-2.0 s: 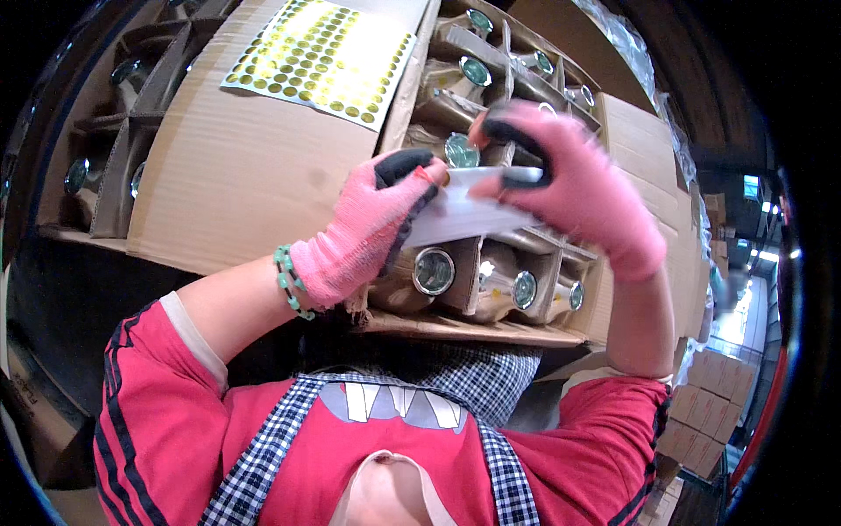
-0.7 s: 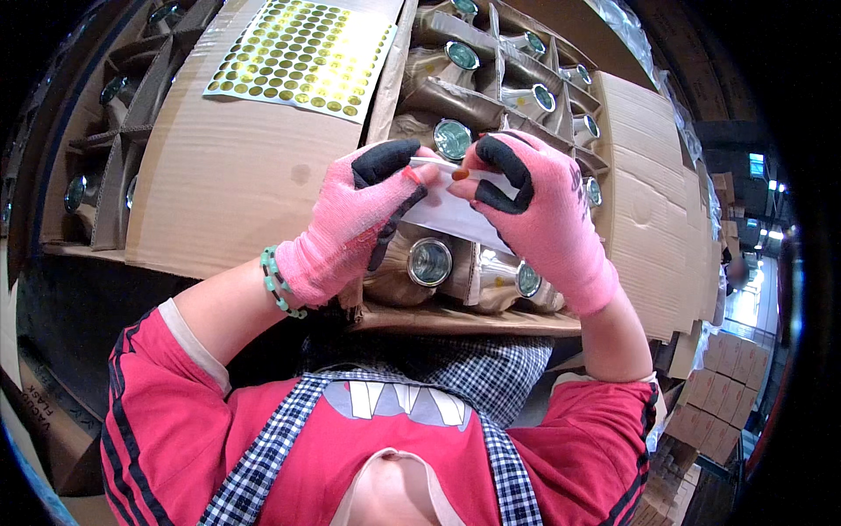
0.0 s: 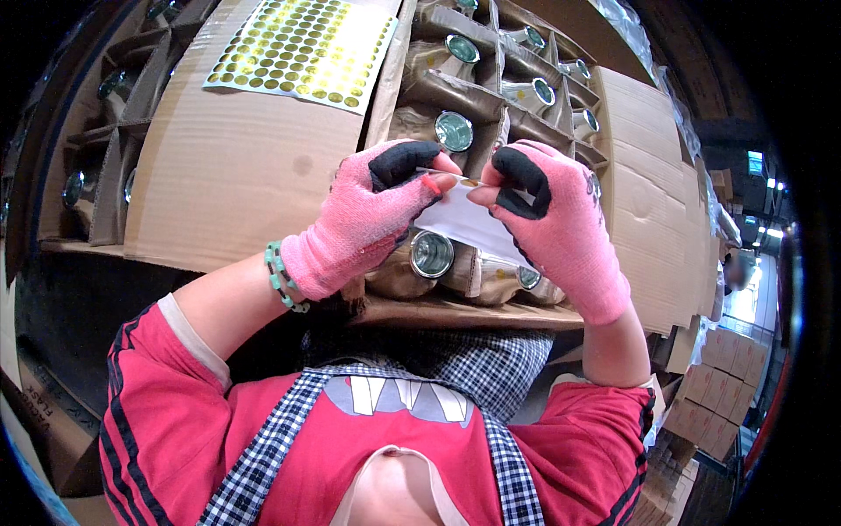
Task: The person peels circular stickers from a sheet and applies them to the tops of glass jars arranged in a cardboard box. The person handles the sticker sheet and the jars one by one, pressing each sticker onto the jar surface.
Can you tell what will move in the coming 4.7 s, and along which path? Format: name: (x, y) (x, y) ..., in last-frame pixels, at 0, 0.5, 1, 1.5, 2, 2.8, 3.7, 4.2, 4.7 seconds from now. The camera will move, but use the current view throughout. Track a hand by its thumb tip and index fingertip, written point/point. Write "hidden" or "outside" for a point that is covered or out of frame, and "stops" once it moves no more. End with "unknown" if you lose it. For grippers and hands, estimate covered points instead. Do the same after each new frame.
white sticker backing sheet: (467, 221) (458, 212) (531, 334) (424, 263) (423, 263) (489, 252) (458, 262) (389, 216) (405, 232)
single gold round sticker: (469, 183) (463, 174) (590, 92) hidden hidden hidden hidden hidden hidden
left hand: (446, 183)/(448, 171) (443, 176)/(447, 171) (432, 229)/(431, 236) (329, 225)/(330, 220) (335, 220)/(326, 227) (338, 162)/(330, 124) (358, 210)/(350, 155) (349, 211)/(349, 153) (314, 87)/(273, 56)
right hand: (482, 201)/(500, 184) (479, 194)/(483, 176) (597, 95)/(597, 90) (572, 68)/(577, 72) (565, 61)/(566, 52) (521, 241)/(519, 166) (511, 256)/(513, 220) (397, 211)/(407, 190) (402, 235)/(412, 195)

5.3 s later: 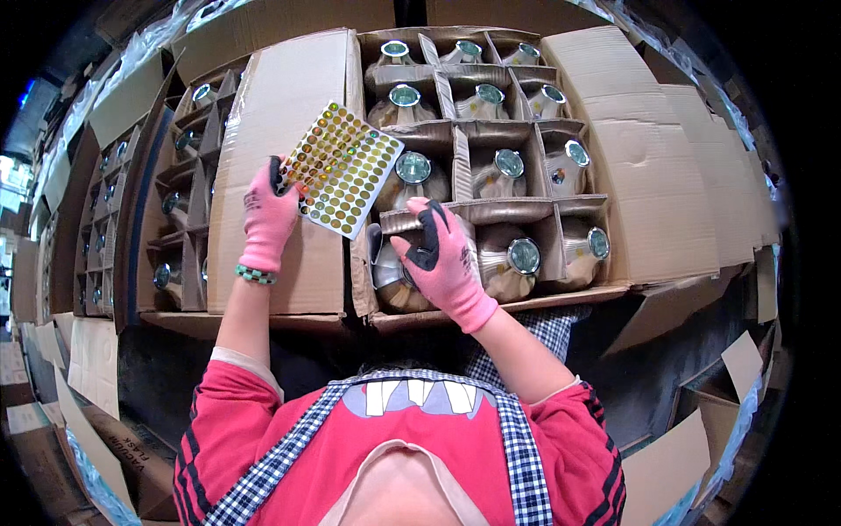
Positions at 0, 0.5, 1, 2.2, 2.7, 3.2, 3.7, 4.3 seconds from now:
sheet of gold round stickers: (339, 167) (417, 231) (418, 263) (417, 316) (413, 327) (400, 354) (388, 335) (370, 262)
left hand: (302, 184)/(288, 161) (350, 263)/(349, 214) (349, 298)/(349, 276) (390, 342)/(389, 311) (396, 334)/(394, 322) (392, 328)/(387, 318) (398, 301)/(395, 301) (358, 223)/(355, 227)
right hand: (398, 245)/(414, 207) (539, 256)/(493, 191) (470, 290)/(483, 205) (425, 336)/(431, 309) (428, 331)/(433, 314) (444, 329)/(430, 305) (440, 313)/(427, 290) (543, 228)/(544, 213)

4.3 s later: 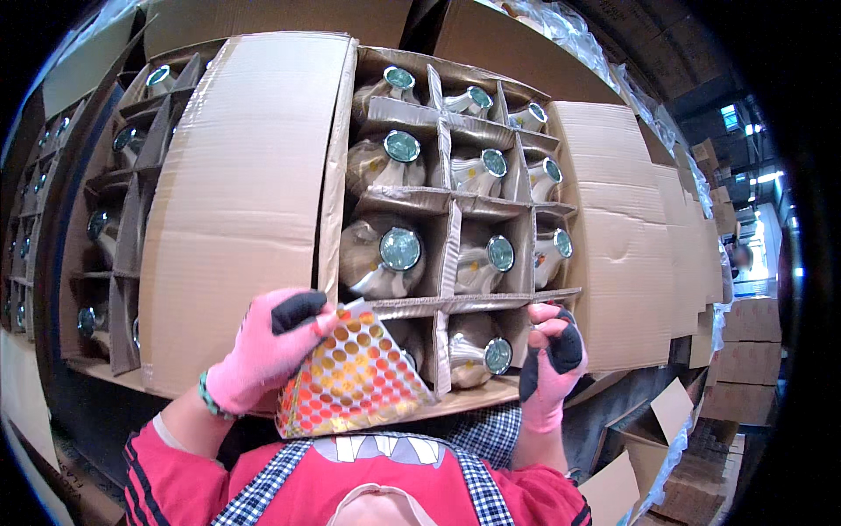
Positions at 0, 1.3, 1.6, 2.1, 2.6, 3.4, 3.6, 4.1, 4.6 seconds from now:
sheet of gold round stickers: (350, 377) (359, 363) (357, 363) (347, 373) (329, 383) (318, 363) (325, 359) (341, 367) (344, 373)
left hand: (333, 321)/(326, 321) (327, 331)/(325, 329) (330, 331)/(328, 326) (337, 326)/(334, 314) (331, 329)/(329, 310) (319, 301)/(319, 291) (322, 310)/(318, 300) (337, 333)/(332, 309) (342, 327)/(337, 306)
right hand: (530, 342)/(537, 332) (462, 106)/(467, 101) (463, 103)/(462, 89) (381, 317)/(369, 273) (377, 330)/(361, 311) (376, 310)/(356, 295) (415, 96)/(406, 91) (405, 85)/(408, 75) (464, 139)/(482, 113)

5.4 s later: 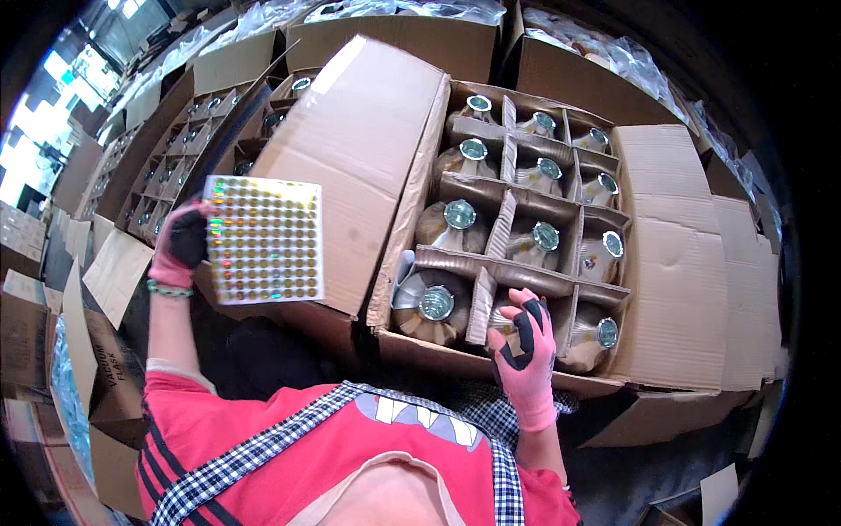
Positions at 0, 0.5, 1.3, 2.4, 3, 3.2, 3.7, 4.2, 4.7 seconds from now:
sheet of gold round stickers: (265, 241) (504, 377) (277, 253) (288, 249) (289, 277) (318, 273) (338, 250) (570, 172) (584, 161)
cardboard box flap: (250, 112) (250, 112) (230, 147) (341, 125) stops
left hand: (195, 210)/(203, 205) (509, 341)/(510, 326) (227, 233)/(222, 227) (202, 295)/(226, 242) (230, 312)/(228, 278) (266, 274)/(260, 252) (317, 206)/(307, 185) (579, 146)/(568, 134) (570, 159)/(561, 145)
right hand: (495, 337)/(508, 314) (605, 373)/(601, 341) (534, 396)/(531, 350) (592, 334)/(603, 321) (605, 327)/(609, 319) (603, 322)/(605, 315) (593, 312)/(602, 297) (668, 274)/(678, 251) (626, 149)/(623, 135)

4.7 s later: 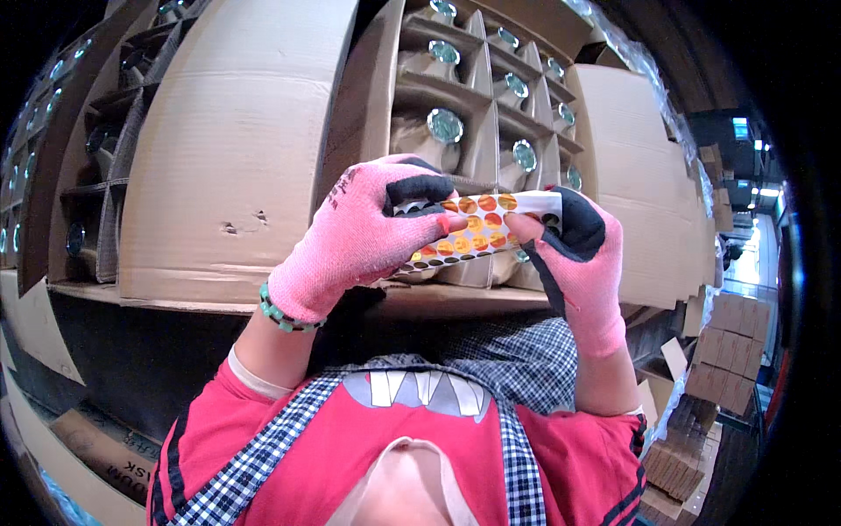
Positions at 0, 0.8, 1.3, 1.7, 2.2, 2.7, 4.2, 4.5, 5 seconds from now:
sheet of gold round stickers: (470, 230) (478, 299) (468, 298) (469, 289) (468, 262) (471, 264) (466, 264) (460, 254) (468, 235)
left hand: (455, 226)/(449, 202) (467, 287)/(449, 280) (468, 287)/(454, 279) (460, 273)/(445, 268) (438, 250)/(427, 250) (436, 261)/(422, 263) (442, 232)/(432, 225) (440, 225)/(429, 224) (440, 221)/(428, 222)
right hand: (523, 224)/(527, 201) (541, 280)/(553, 249) (533, 289)/(533, 258) (539, 278)/(543, 260) (582, 79)/(586, 80) (553, 68)/(555, 63) (513, 220)/(503, 198) (515, 223)/(496, 195) (525, 40)/(526, 40)

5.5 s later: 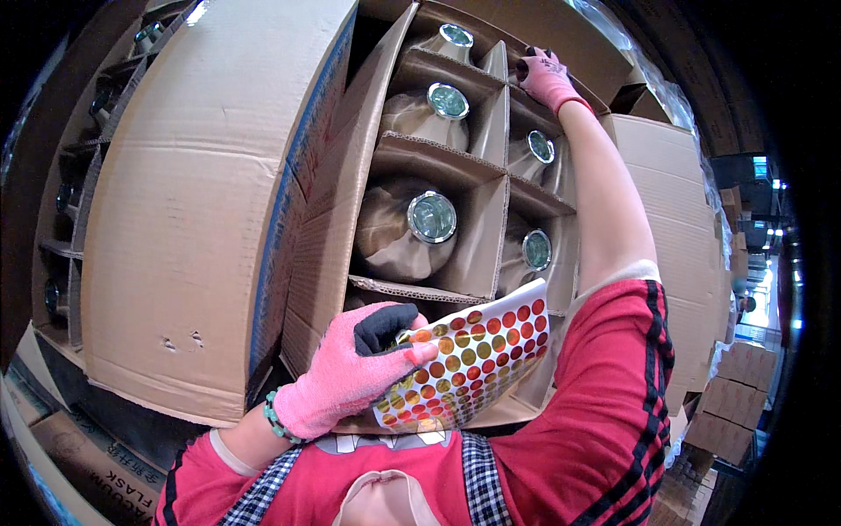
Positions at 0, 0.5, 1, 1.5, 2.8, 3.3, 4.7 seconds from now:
sheet of gold round stickers: (467, 358) (467, 370) (460, 385) (456, 380) (464, 353) (462, 362) (449, 430)
left hand: (439, 347)/(423, 343) (441, 347)/(431, 329) (427, 351)/(424, 326) (418, 335)/(416, 311) (439, 333)/(437, 313) (429, 331)/(428, 311) (407, 405)/(408, 389)
right hand: (522, 78)/(524, 67) (535, 257)/(535, 213) (523, 336)/(531, 313) (515, 328)/(507, 312) (454, 38)/(448, 31) (485, 251)/(496, 185) (525, 420)/(548, 393)

